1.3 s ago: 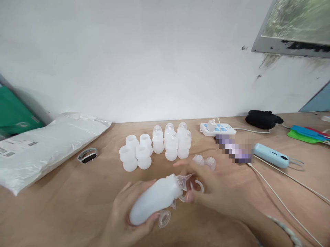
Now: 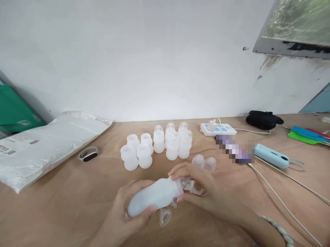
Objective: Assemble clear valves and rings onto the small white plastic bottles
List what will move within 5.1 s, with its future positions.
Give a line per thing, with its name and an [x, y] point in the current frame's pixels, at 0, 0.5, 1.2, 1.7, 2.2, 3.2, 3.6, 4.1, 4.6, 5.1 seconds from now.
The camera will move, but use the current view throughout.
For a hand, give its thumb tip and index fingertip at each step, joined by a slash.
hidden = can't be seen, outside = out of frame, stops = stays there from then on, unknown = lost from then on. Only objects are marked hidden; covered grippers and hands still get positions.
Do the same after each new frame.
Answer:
small white plastic bottle: [152, 197] [148, 167] [162, 167] [162, 157] [160, 153] stops
clear screw ring: [177, 187] [184, 170] [188, 164] [187, 164] [180, 171] [172, 184] [169, 189] [172, 197] [200, 162] [206, 187]
clear nipple valve: [187, 185] [193, 171] [198, 168] [197, 168] [189, 174] [181, 186] [176, 191] [180, 196] [153, 172] [151, 182]
left hand: [154, 204]/[155, 187] [146, 174]/[147, 159] [156, 172]/[158, 168] [155, 168]/[167, 170] [162, 174]/[167, 171] [177, 183]/[176, 194] [177, 187]/[175, 196] [179, 198]/[176, 205] [152, 170]/[151, 179] [147, 177]/[151, 182]
right hand: [175, 194]/[172, 185] [182, 180]/[181, 163] [187, 172]/[187, 157] [185, 171]/[185, 157] [177, 181]/[177, 167] [175, 198]/[176, 186] [175, 199]/[172, 194] [171, 214]/[168, 195] [201, 164]/[194, 152] [211, 190]/[206, 190]

